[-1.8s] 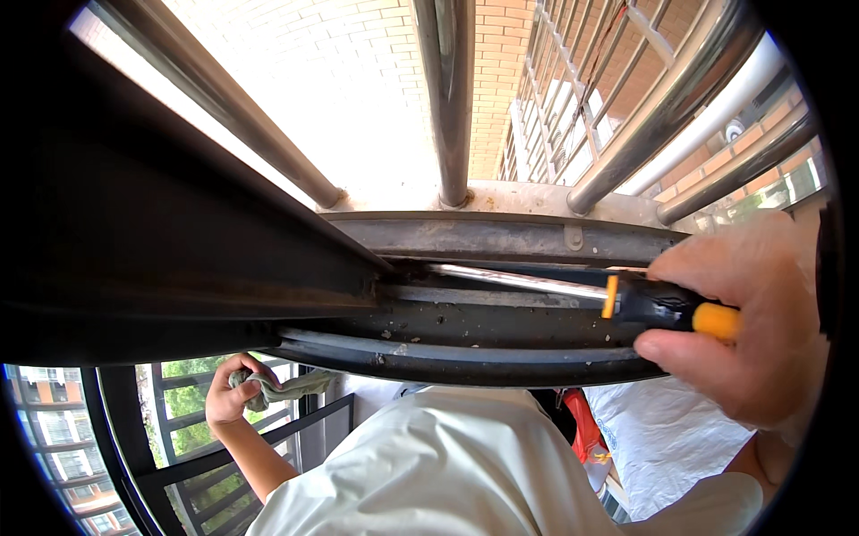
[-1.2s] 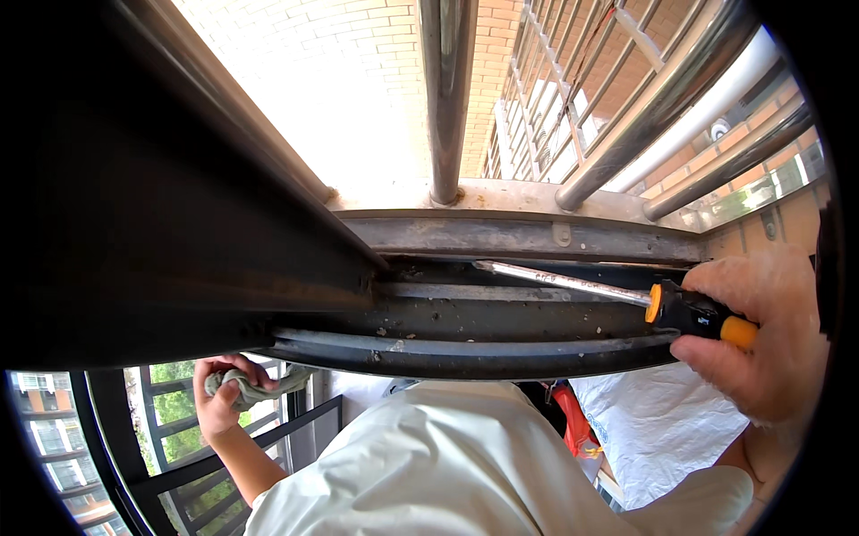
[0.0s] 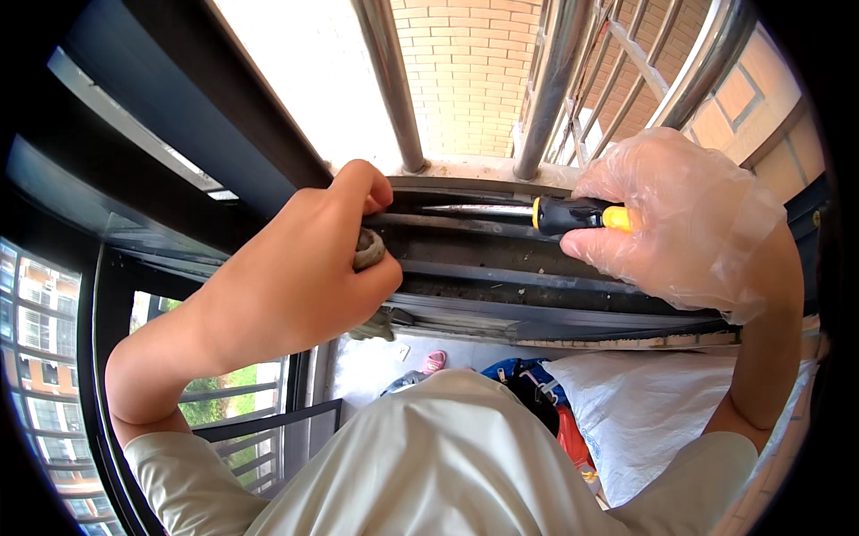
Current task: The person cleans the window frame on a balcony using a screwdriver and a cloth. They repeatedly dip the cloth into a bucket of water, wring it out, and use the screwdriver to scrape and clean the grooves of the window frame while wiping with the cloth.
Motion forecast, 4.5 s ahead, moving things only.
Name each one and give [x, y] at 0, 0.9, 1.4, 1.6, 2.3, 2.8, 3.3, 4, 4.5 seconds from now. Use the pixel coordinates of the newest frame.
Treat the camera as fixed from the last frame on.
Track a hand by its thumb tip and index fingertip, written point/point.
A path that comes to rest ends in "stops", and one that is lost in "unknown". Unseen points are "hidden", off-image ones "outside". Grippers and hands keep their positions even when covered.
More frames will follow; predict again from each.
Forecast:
black and orange screwdriver: [541, 214] [536, 209] [583, 164] [589, 189] [545, 169] [539, 419] [488, 385] outside outside
gray-green cloth: [369, 261] [353, 258] [377, 276] [379, 256] [379, 244] [265, 423] [321, 518] outside outside
left hand: [369, 255]/[373, 209] [368, 253]/[386, 187] [434, 149]/[434, 83] [455, 124]/[435, 76] [453, 104]/[434, 69] [203, 392]/[178, 328] [288, 522]/[277, 518] outside outside
right hand: [593, 227]/[603, 195] [583, 235]/[595, 227] [605, 187]/[618, 244] [608, 200]/[618, 272] [554, 184]/[557, 234] [553, 448]/[539, 420] [506, 407]/[501, 386] outside outside

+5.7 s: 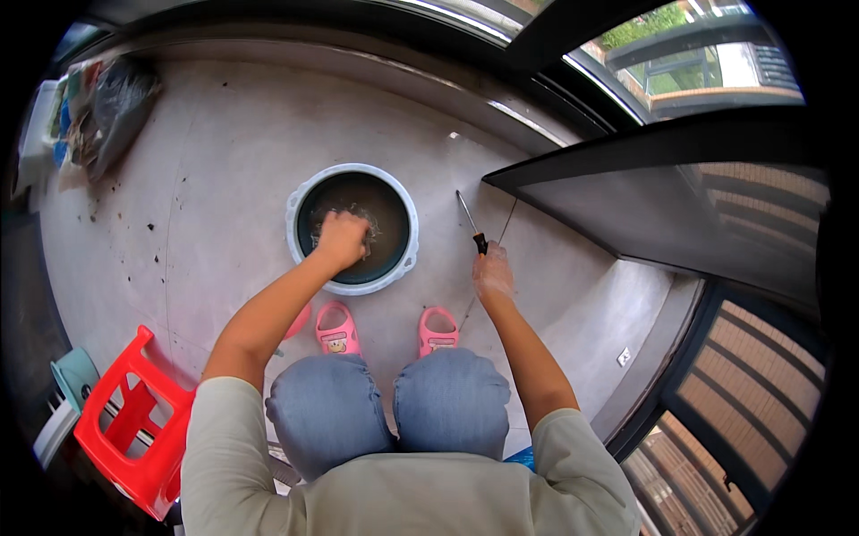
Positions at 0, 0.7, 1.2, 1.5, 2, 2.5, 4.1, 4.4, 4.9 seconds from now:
black and orange screwdriver: [478, 237] [426, 263] [459, 237] [491, 230] [467, 242] stops
gray-green cloth: [360, 228] [343, 240] [345, 219] [344, 210] [340, 224] [339, 247] [325, 248] [347, 229] [353, 224]
left hand: [356, 240]/[358, 219] [344, 216]/[341, 228] [336, 205]/[342, 210] [330, 205]/[341, 195] [321, 214]/[327, 200] [334, 240]/[346, 238] [360, 225]/[357, 226] [337, 218]/[337, 218] [343, 231]/[338, 220]
right hand: [480, 255]/[490, 252] [446, 278]/[450, 268] [469, 260]/[477, 245] [492, 242]/[498, 229] [372, 246]/[361, 233] [364, 247]/[341, 219] [321, 229]/[330, 232] [359, 203]/[364, 199] [364, 211]/[360, 210]

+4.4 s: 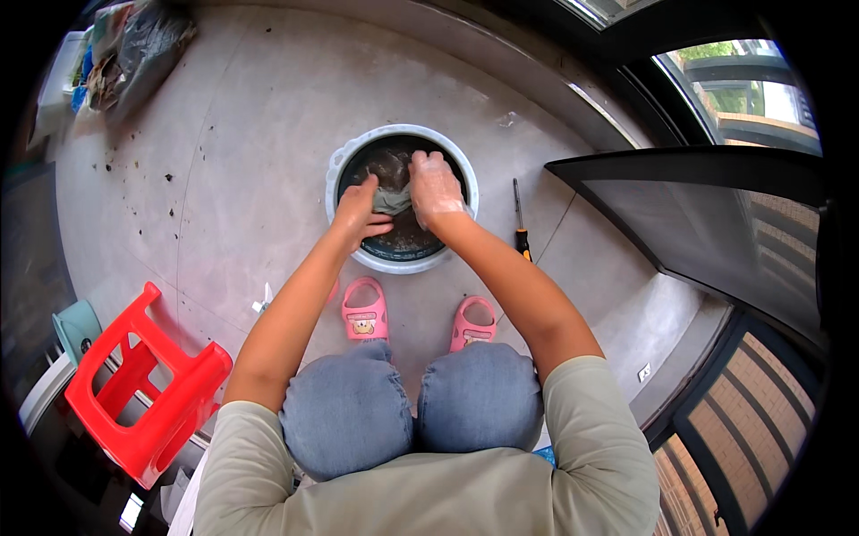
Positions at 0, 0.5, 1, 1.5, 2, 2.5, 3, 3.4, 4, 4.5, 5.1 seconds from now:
black and orange screwdriver: [521, 232] [521, 232] [521, 232] [521, 232] [521, 232] [521, 232] [521, 232] [521, 232] [524, 244] [623, 467] hidden
gray-green cloth: [392, 200] [402, 195] [408, 211] [403, 224] [395, 205] [405, 211] [388, 198] [378, 190] [359, 221] [271, 293] hidden
left hand: [382, 186]/[380, 187] [390, 202]/[385, 189] [386, 212]/[390, 186] [418, 229]/[453, 186] [391, 174]/[405, 172] [384, 134]/[416, 132] [387, 168]/[401, 173] [395, 180]/[390, 171] [360, 165]/[361, 190] [277, 225]/[292, 240] unknown
right hand: [409, 172]/[415, 169] [416, 181]/[410, 180] [385, 217]/[382, 213] [376, 254]/[392, 260] [376, 225]/[379, 214] [381, 246]/[414, 247] [377, 250]/[390, 253] [370, 237]/[380, 218] [520, 271]/[534, 270] [585, 499]/[598, 475] unknown

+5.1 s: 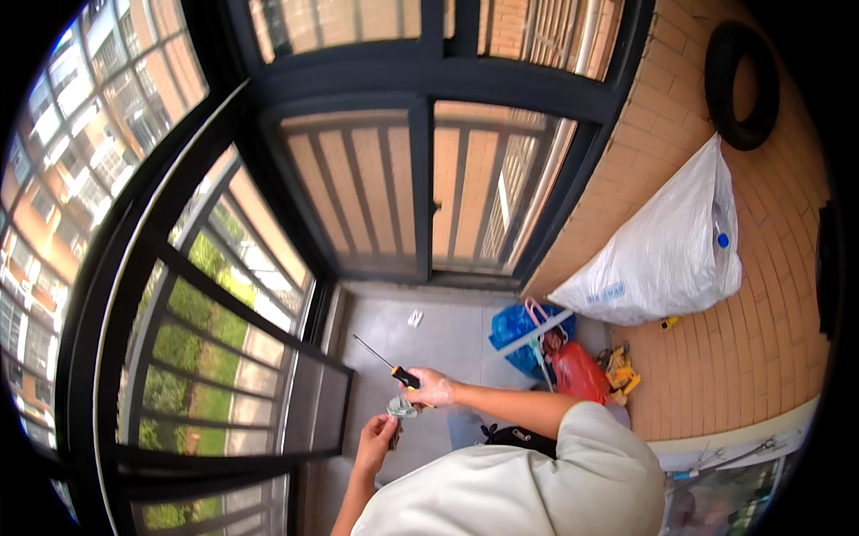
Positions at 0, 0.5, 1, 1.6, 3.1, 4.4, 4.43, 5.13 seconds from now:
black and orange screwdriver: [396, 371] [482, 227] [505, 151] [542, 130] [609, 131] [644, 74] [646, 75] [626, 87]
gray-green cloth: [400, 409] [452, 275] [480, 175] [531, 159] [586, 116] [608, 130] [606, 130] [561, 98]
left hand: [395, 418]/[397, 416] [431, 277]/[429, 269] [476, 183]/[481, 171] [527, 162]/[529, 159] [593, 107]/[595, 106] [549, 162]/[548, 163] [545, 161]/[545, 163] [507, 89]/[508, 85]
right hand: [406, 401]/[402, 390] [481, 264]/[475, 257] [490, 183]/[495, 172] [534, 160]/[535, 153] [606, 167]/[609, 169] [638, 102]/[649, 99] [639, 104]/[651, 100] [625, 117]/[625, 106]

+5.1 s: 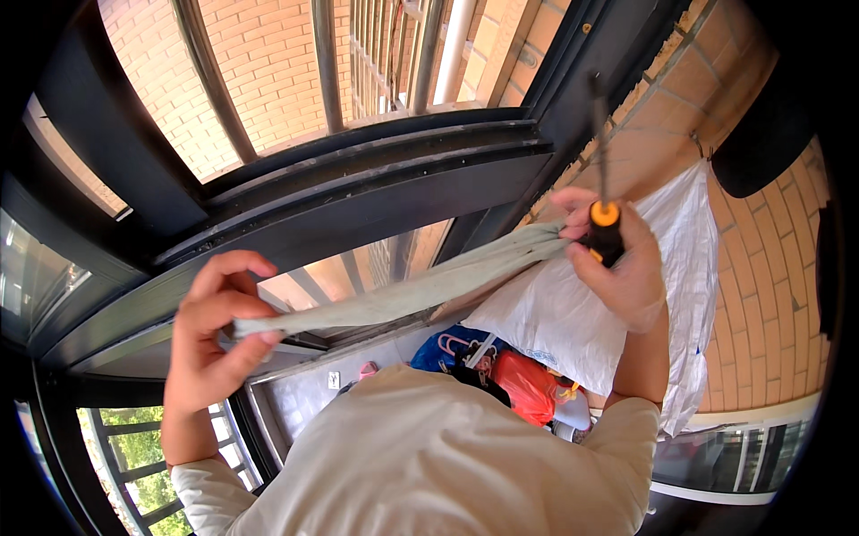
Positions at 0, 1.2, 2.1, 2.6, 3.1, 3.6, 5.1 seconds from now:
black and orange screwdriver: [604, 214] [641, 142] [631, 314] [630, 321] [638, 322] [636, 332] [652, 282]
gray-green cloth: [416, 291] [508, 133] [514, 132] [489, 137] [496, 134] [519, 131] [456, 126]
left hand: [278, 334]/[275, 319] [487, 121]/[482, 119] [517, 112]/[523, 109] [520, 115]/[516, 107] [541, 89]/[532, 79] [535, 102]/[528, 98] [515, 71]/[511, 72]
right hand: [574, 243]/[576, 216] [666, 187]/[662, 154] [635, 346]/[641, 319] [634, 351]/[639, 327] [640, 352]/[647, 329] [639, 361]/[645, 338] [693, 366]/[709, 308]

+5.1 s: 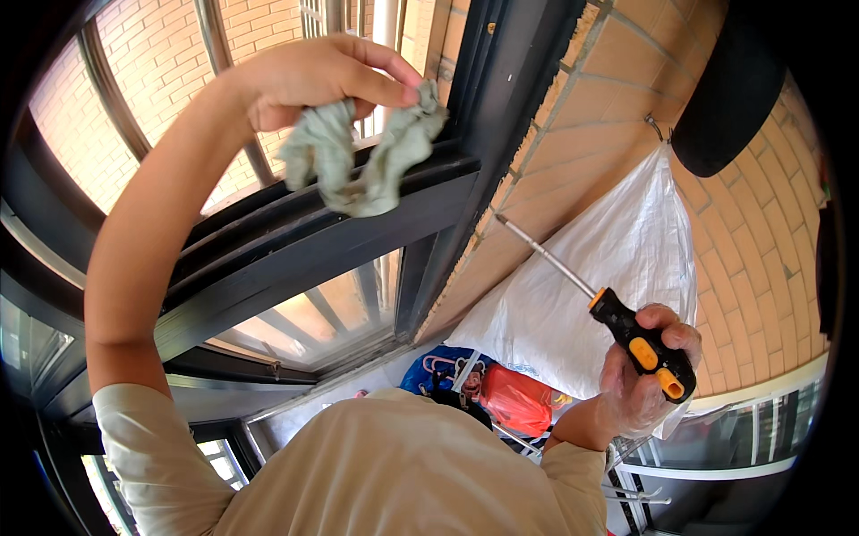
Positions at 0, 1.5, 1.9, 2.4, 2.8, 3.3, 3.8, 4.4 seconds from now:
black and orange screwdriver: [599, 300] [498, 145] [489, 132] [493, 134] [479, 141] [489, 132] [461, 117] [481, 111]
gray-green cloth: [362, 167] [367, 149] [384, 171] [443, 160] [446, 156] [450, 157] [426, 162] [438, 162]
left hand: [415, 97]/[415, 97] [292, 148]/[298, 137] [304, 187]/[327, 181] [397, 171]/[421, 161] [402, 172]/[418, 170] [398, 167]/[407, 170] [387, 167]/[401, 161] [402, 156]/[431, 149]
right hand: [654, 391]/[674, 319] [527, 140]/[532, 111] [522, 125]/[528, 95] [539, 150]/[550, 115] [500, 206]/[537, 147] [532, 142]/[541, 108] [500, 107]/[509, 76] [528, 95]/[528, 59]

